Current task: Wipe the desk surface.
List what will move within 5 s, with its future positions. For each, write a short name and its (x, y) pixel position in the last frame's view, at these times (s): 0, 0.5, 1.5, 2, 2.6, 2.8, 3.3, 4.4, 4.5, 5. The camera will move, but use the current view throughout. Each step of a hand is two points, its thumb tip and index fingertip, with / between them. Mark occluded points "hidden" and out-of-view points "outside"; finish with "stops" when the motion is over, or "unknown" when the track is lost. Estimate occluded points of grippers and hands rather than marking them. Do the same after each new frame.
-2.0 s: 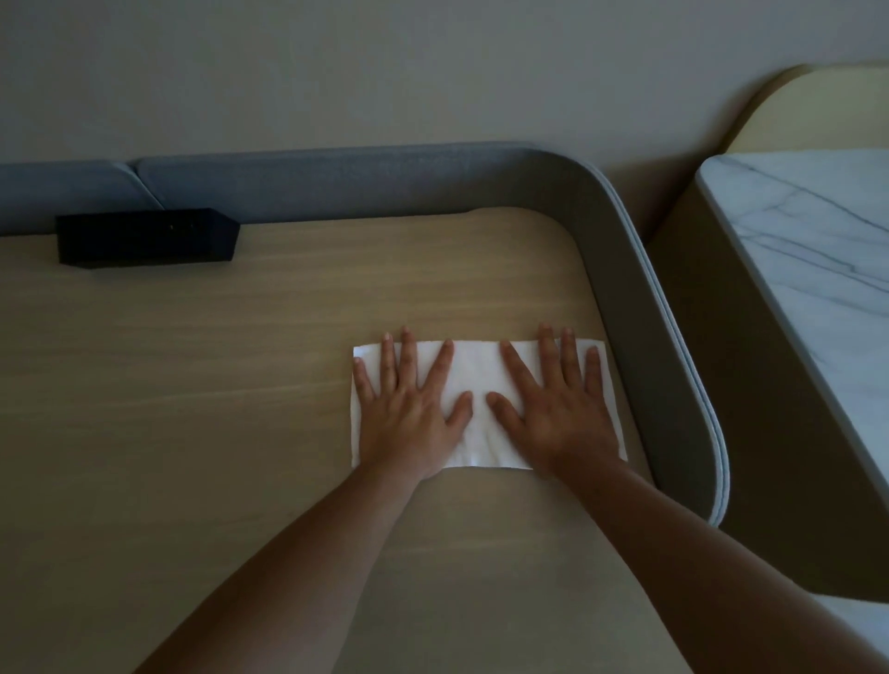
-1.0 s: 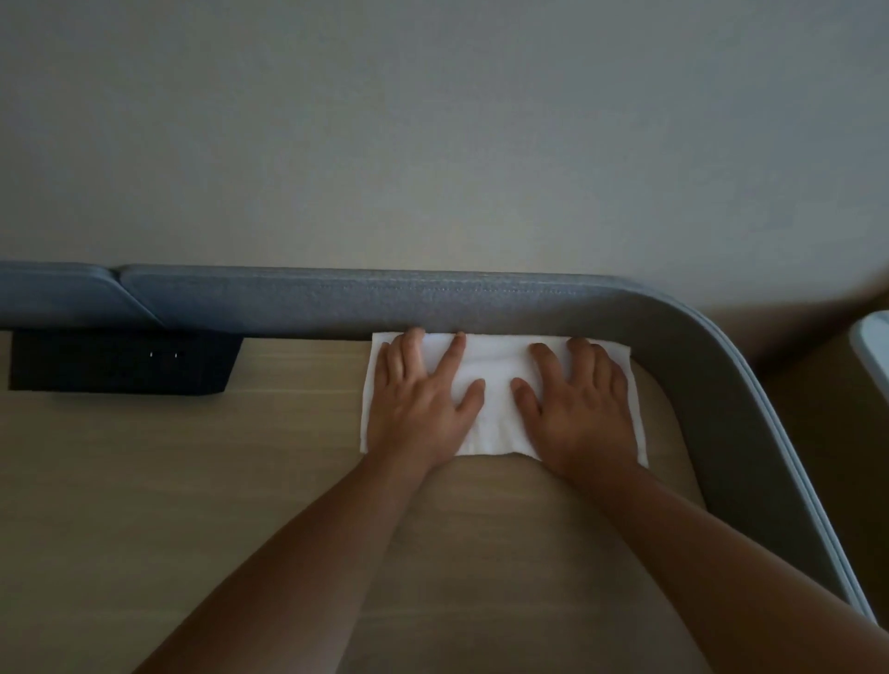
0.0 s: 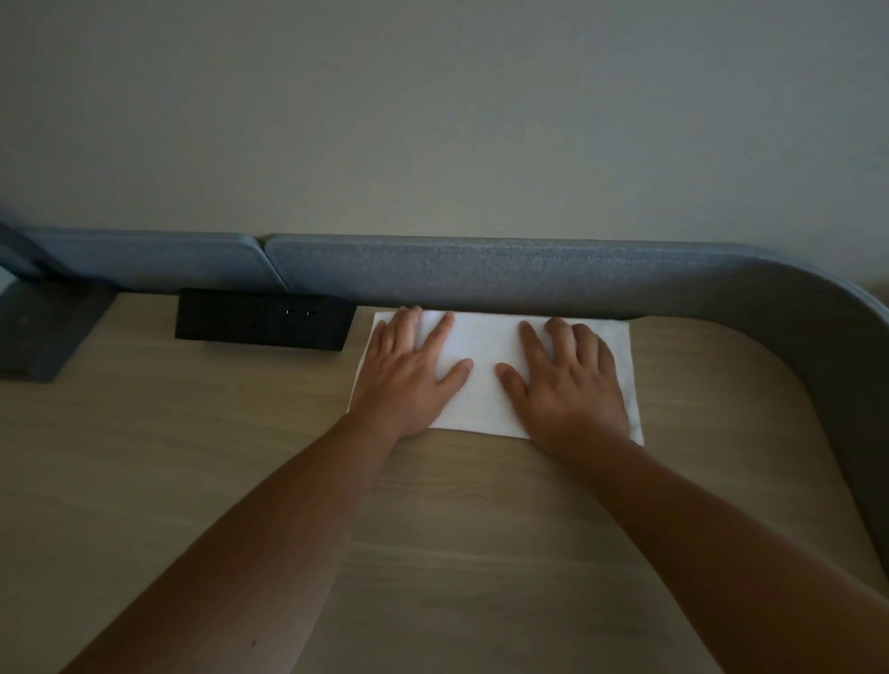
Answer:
white cleaning cloth: (497, 375) (466, 361) (449, 484) outside outside outside outside (261, 595) (269, 553) (291, 436)
left hand: (467, 360)/(445, 307) (441, 352)/(421, 302) (438, 493)/(414, 402) outside/(386, 574) outside outside outside (232, 594)/(236, 483) (242, 553)/(242, 454) (268, 431)/(268, 364)
right hand: (505, 362)/(531, 322) (471, 352)/(500, 313) (451, 489)/(496, 417) outside/(490, 599) outside outside outside (247, 593)/(319, 500) (256, 550)/(322, 466) (282, 429)/(339, 370)

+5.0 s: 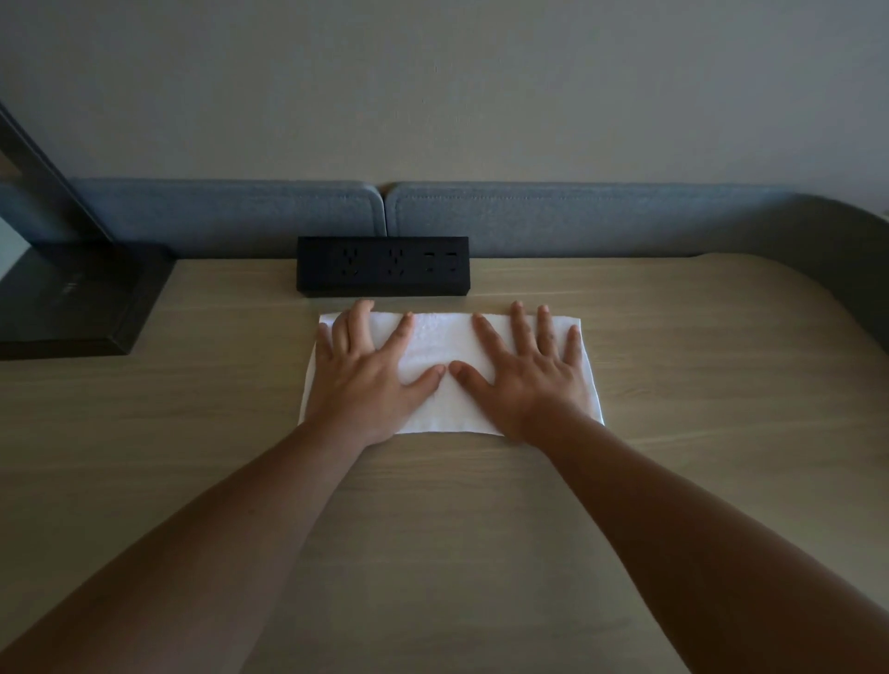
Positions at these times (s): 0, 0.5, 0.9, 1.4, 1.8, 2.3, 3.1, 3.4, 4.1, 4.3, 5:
white cleaning cloth: (451, 372) (445, 351) (440, 351) (424, 352) (384, 353) (376, 371) (344, 540) (327, 652) outside outside (193, 647)
left hand: (442, 364)/(407, 309) (436, 347)/(403, 298) (435, 344)/(402, 297) (413, 346)/(385, 297) (367, 346)/(339, 295) (357, 371)/(330, 314) (319, 552)/(296, 448) outside/(277, 535) outside outside (146, 659)/(161, 530)
right hand: (455, 360)/(481, 308) (450, 336)/(473, 288) (449, 337)/(471, 288) (431, 336)/(460, 286) (388, 337)/(420, 288) (378, 359)/(412, 305) (344, 538)/(389, 443) (324, 661)/(385, 532) outside outside (187, 640)/(249, 528)

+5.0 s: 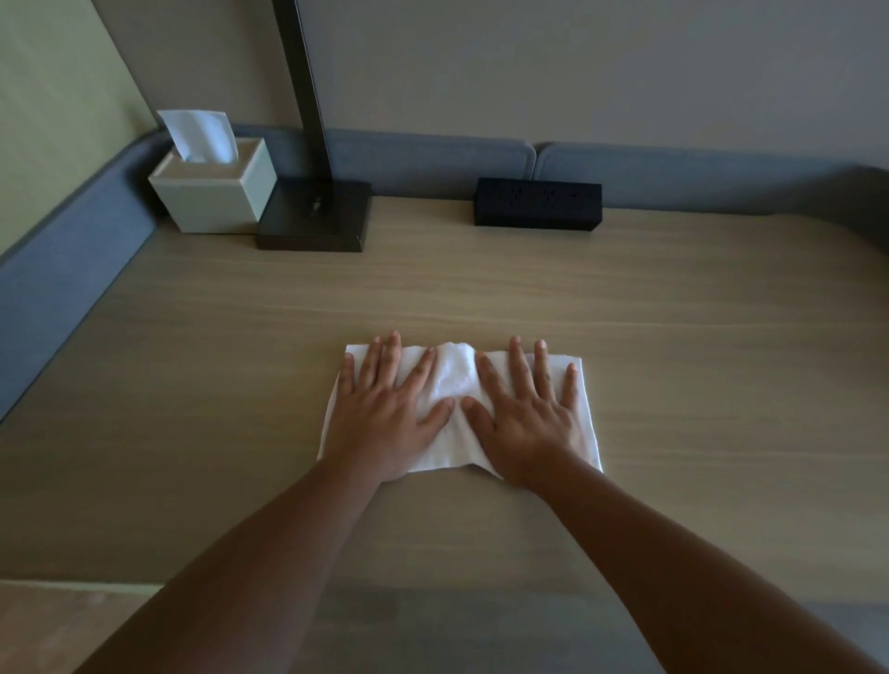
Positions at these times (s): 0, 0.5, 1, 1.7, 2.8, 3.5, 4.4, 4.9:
white cleaning cloth: (461, 409) (445, 325) (431, 282) (426, 272) (349, 400) (300, 506) (292, 411) (301, 323)
left hand: (448, 401)/(429, 345) (433, 314)/(413, 272) (416, 277)/(398, 247) (409, 270)/(395, 239) (332, 393)/(324, 332) (277, 506)/(265, 421) (267, 403)/(259, 341) (282, 311)/(275, 266)
right hand: (466, 397)/(484, 349) (450, 313)/(466, 274) (436, 266)/(458, 252) (425, 259)/(444, 235) (353, 392)/(394, 342) (301, 504)/(352, 427) (290, 401)/(335, 345) (301, 311)/(339, 272)

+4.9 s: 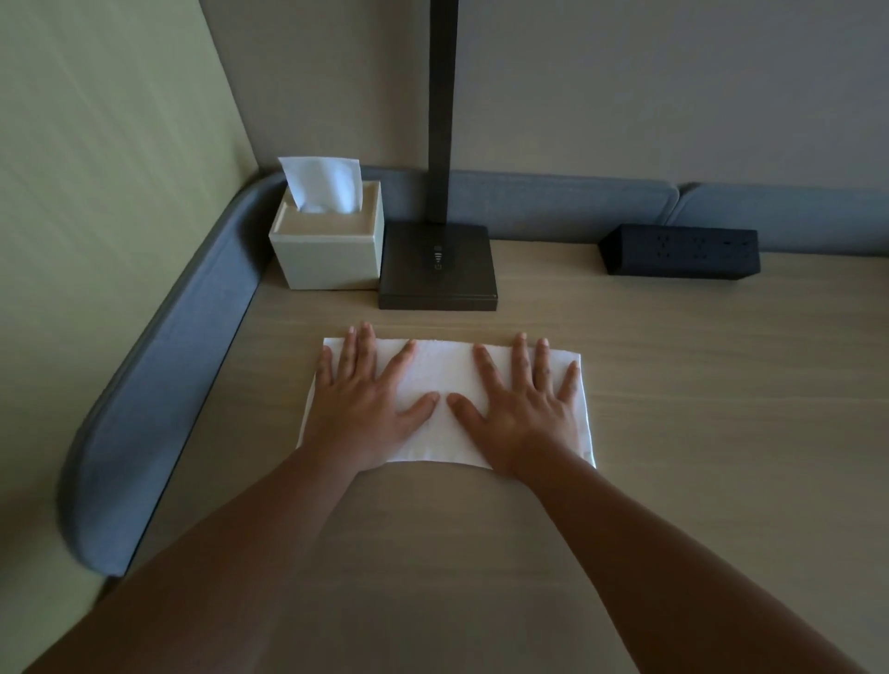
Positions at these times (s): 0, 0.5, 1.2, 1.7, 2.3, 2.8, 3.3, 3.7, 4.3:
white cleaning cloth: (449, 402) (443, 358) (426, 375) (402, 464) (365, 652) outside (323, 597) (334, 479) (347, 377)
left hand: (432, 392)/(408, 332) (429, 348)/(414, 310) (410, 370)/(393, 317) (381, 462)/(360, 388) (332, 653)/(311, 534) outside/(281, 556) (281, 591)/(272, 491) (304, 475)/(289, 401) (332, 367)/(314, 311)
right hand: (454, 391)/(482, 338) (447, 345)/(467, 301) (430, 369)/(455, 319) (407, 461)/(437, 392) (365, 661)/(410, 540) outside/(384, 553) (310, 597)/(362, 493) (328, 473)/(367, 401) (350, 370)/(383, 337)

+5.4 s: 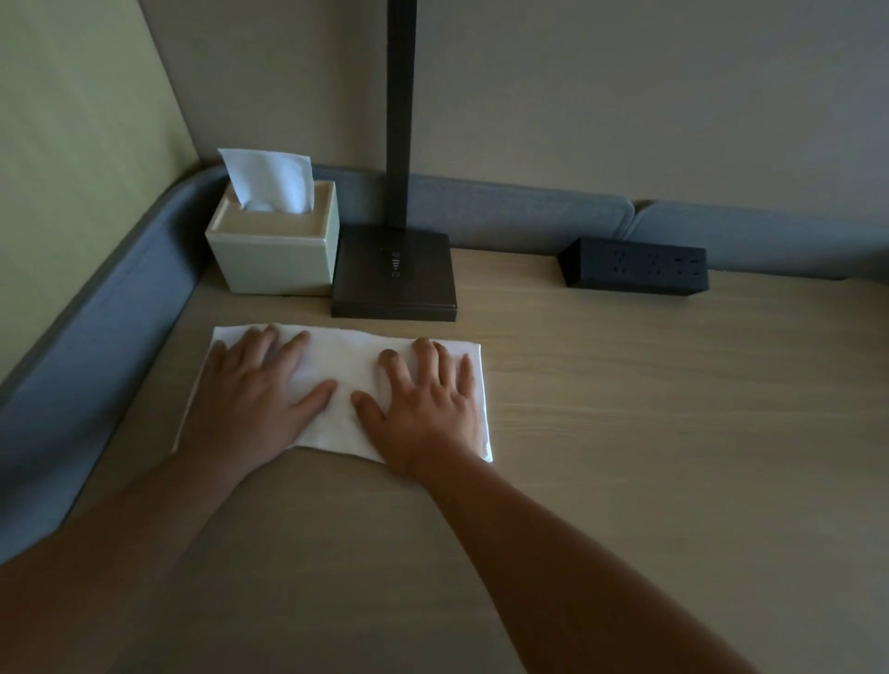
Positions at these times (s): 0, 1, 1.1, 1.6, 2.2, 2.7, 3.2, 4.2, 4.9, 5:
white cleaning cloth: (340, 392) (539, 394) (539, 392) (555, 409) (584, 374) (527, 416) (536, 396) (510, 285) (508, 300) (512, 313)
left hand: (331, 378)/(297, 337) (535, 422)/(500, 362) (538, 412)/(504, 353) (521, 420)/(498, 377) (624, 360)/(623, 357) (409, 398)/(419, 358) (440, 416)/(415, 373) stops
right hand: (359, 392)/(383, 351) (562, 375)/(550, 335) (562, 372)/(549, 334) (594, 412)/(573, 362) (600, 345)/(579, 299) (489, 430)/(484, 368) (481, 413)/(484, 353) (467, 293)/(470, 258) (462, 316)/(464, 272) (463, 329)/(466, 284)

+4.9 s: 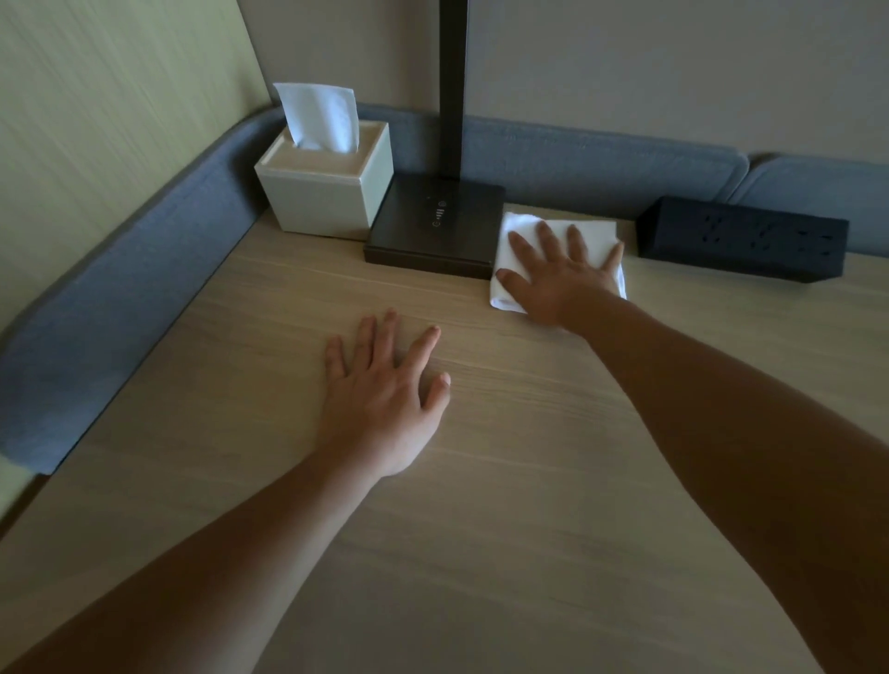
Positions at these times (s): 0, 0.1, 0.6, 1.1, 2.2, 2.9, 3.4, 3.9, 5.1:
white cleaning cloth: (558, 264) (559, 279) (547, 377) (572, 416) (851, 403) outside outside outside outside
left hand: (444, 370)/(434, 320) (443, 371)/(433, 323) (434, 372)/(432, 323) (572, 395)/(577, 354) (883, 383)/(841, 337) outside outside outside outside
right hand: (501, 276)/(515, 229) (499, 290)/(512, 241) (478, 384)/(510, 318) (577, 413)/(598, 358) (879, 396)/(873, 344) outside outside outside outside

